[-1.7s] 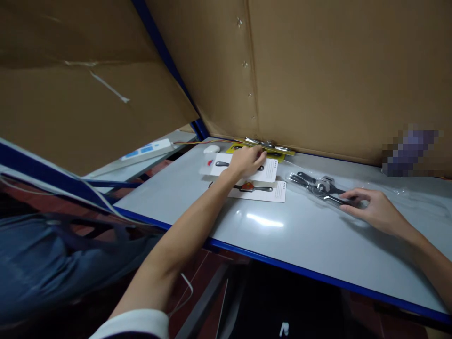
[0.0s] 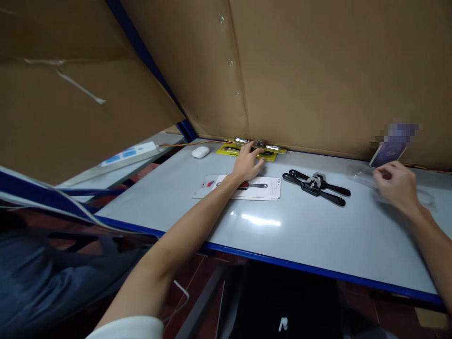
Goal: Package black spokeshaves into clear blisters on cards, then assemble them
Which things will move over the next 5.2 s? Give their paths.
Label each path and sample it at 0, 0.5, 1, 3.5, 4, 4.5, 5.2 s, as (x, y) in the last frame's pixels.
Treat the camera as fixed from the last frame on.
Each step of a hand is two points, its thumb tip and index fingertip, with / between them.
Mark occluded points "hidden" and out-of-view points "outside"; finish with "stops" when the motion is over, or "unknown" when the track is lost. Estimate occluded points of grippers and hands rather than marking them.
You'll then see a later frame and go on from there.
yellow and white backing card: (260, 147) (256, 147) (256, 147) (252, 141) (271, 156) (296, 172) (301, 187)
black spokeshave: (312, 189) (310, 188) (312, 187) (317, 180) stops
black spokeshave: (259, 144) (257, 145) (258, 144) (253, 141) (280, 155) hidden hidden
clear plastic blister: (259, 144) (257, 145) (258, 144) (253, 141) (280, 153) (297, 174) (302, 187)
left hand: (263, 158)/(263, 152) (264, 160)/(265, 156) (262, 158)/(264, 153) (254, 148)/(256, 142) (270, 155)/(271, 159) (258, 141)/(260, 143) (272, 155)/(262, 166)
right hand: (375, 172)/(374, 174) (323, 197)/(315, 184) (326, 192)/(315, 181) outside (318, 187)/(313, 170) (324, 190)/(315, 181) (322, 197)/(317, 193)

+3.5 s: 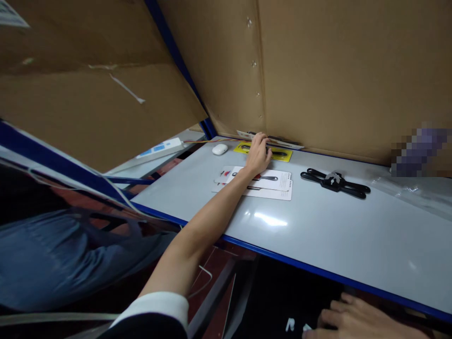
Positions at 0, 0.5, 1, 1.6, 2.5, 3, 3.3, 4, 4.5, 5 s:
yellow and white backing card: (270, 141) (292, 158) (315, 177) (318, 190) (316, 190) (314, 188) (292, 178) (273, 173) (242, 166) (253, 176)
black spokeshave: (270, 141) (299, 156) hidden hidden hidden hidden hidden (318, 188) (317, 187) (326, 197)
clear plastic blister: (270, 141) (299, 154) (314, 177) (318, 190) (316, 190) (314, 188) (322, 193) (319, 193) (316, 189) (324, 195)
left hand: (270, 148)/(271, 142) (287, 155)/(287, 159) (276, 141)/(277, 143) (287, 155)/(277, 166) (284, 155)/(279, 164) (287, 152)/(278, 162) (270, 146)/(263, 157) (282, 154)/(279, 157) (264, 150)/(257, 158) (274, 164)/(268, 169)
right hand: outside (334, 190)/(330, 173) (339, 194)/(330, 184) (337, 200)/(331, 196) (335, 202)/(331, 199) (336, 197)/(333, 199) (336, 201)/(327, 192) (338, 199)/(330, 192) (341, 196)/(332, 191) (371, 206)/(345, 196)

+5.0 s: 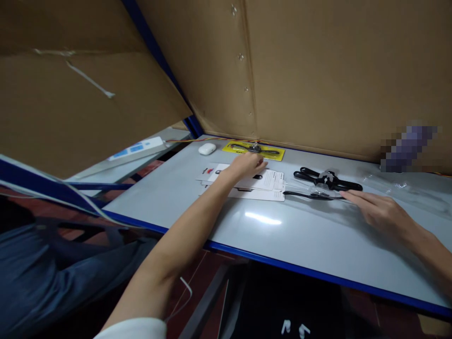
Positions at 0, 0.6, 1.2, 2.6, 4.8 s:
yellow and white backing card: (244, 194) (244, 194) (245, 198) (247, 183) hidden
black spokeshave: (319, 196) (327, 206) (321, 195) (319, 196) (322, 186)
clear plastic blister: (318, 194) (330, 204) (323, 194) (388, 183) (411, 192)
left hand: (265, 164)/(259, 168) (273, 170)/(265, 176) (276, 171)/(267, 176) (277, 160)/(270, 171) unknown
right hand: (363, 204)/(338, 194) (352, 221)/(342, 207) (329, 200)/(320, 185) (394, 189)/(402, 177) (329, 193)/(332, 183)

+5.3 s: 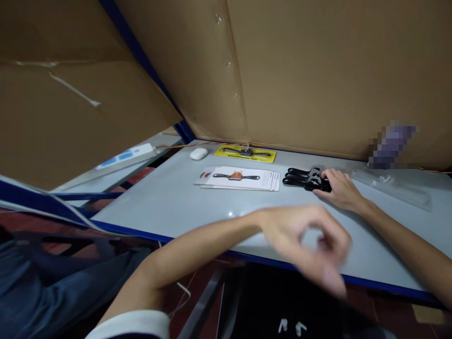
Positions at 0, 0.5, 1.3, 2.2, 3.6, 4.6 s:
yellow and white backing card: (245, 153) (247, 153) (264, 146) (300, 210) (308, 191) (309, 193)
black spokeshave: (246, 152) (247, 151) (265, 146) (310, 213) (322, 198) (322, 199)
clear plastic blister: (246, 152) (247, 151) (265, 146) (306, 211) (314, 194) (316, 196)
left hand: (346, 298)/(315, 254) (254, 158)/(252, 148) (269, 156)/(268, 141) (284, 170)/(282, 174) (286, 166)/(284, 175) (281, 180)/(279, 182)
right hand: (315, 189)/(321, 181) (317, 184)/(319, 179) (330, 181)/(333, 183) (304, 220)/(301, 202) (311, 209)/(310, 184) (314, 207)/(312, 188)

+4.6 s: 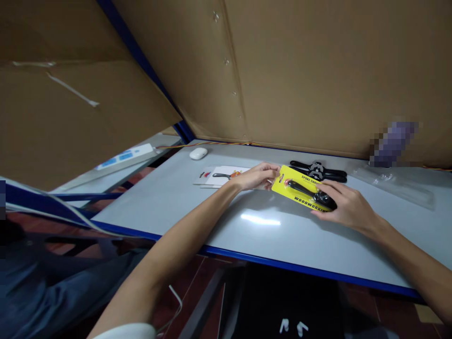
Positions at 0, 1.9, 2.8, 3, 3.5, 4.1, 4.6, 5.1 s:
yellow and white backing card: (309, 192) (249, 154) (240, 172) (238, 176) (236, 174) (239, 174) (236, 178) (239, 174)
black spokeshave: (323, 199) (320, 203) (321, 203) (321, 203) (321, 203) (317, 194) (316, 188) (317, 188)
clear plastic blister: (316, 196) (313, 201) (374, 176) (375, 176) (394, 185) stops
left hand: (281, 179)/(279, 181) (210, 137)/(211, 137) unknown
right hand: (314, 206)/(313, 188) (315, 210)/(314, 194) (382, 177)/(382, 172) (386, 179)/(383, 174) (361, 176)/(361, 170) (326, 201)/(334, 204) (326, 194)/(330, 194) (329, 193)/(328, 193)

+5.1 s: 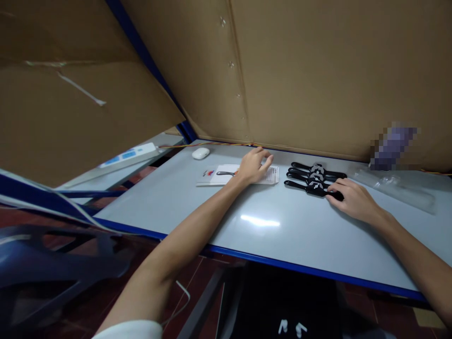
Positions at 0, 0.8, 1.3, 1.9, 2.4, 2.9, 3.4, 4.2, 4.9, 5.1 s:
black spokeshave: (316, 189) (315, 191) (316, 200) (316, 197) (314, 188) (315, 181) (322, 204) (321, 200) (323, 200) (326, 196)
clear plastic blister: (393, 187) (375, 179) (328, 180) (319, 194) (316, 184) (316, 178) (320, 208) (320, 200) (316, 206) (318, 204)
left hand: (272, 158)/(271, 161) (292, 191)/(298, 188) (292, 195)/(299, 195) (290, 194)/(293, 193) (291, 186)/(293, 183) (289, 167)/(268, 176) (287, 174)/(286, 168) (270, 184)/(269, 166) (268, 165)/(263, 163) (270, 160)/(263, 161)
right hand: (329, 194)/(328, 194) (375, 179)/(381, 175) (331, 185)/(338, 176) (315, 197)/(327, 189) (324, 204)/(319, 179) (331, 193)/(322, 177) (331, 210)/(314, 199) (329, 195)/(330, 187) (319, 212)/(315, 186) (323, 210)/(318, 188)

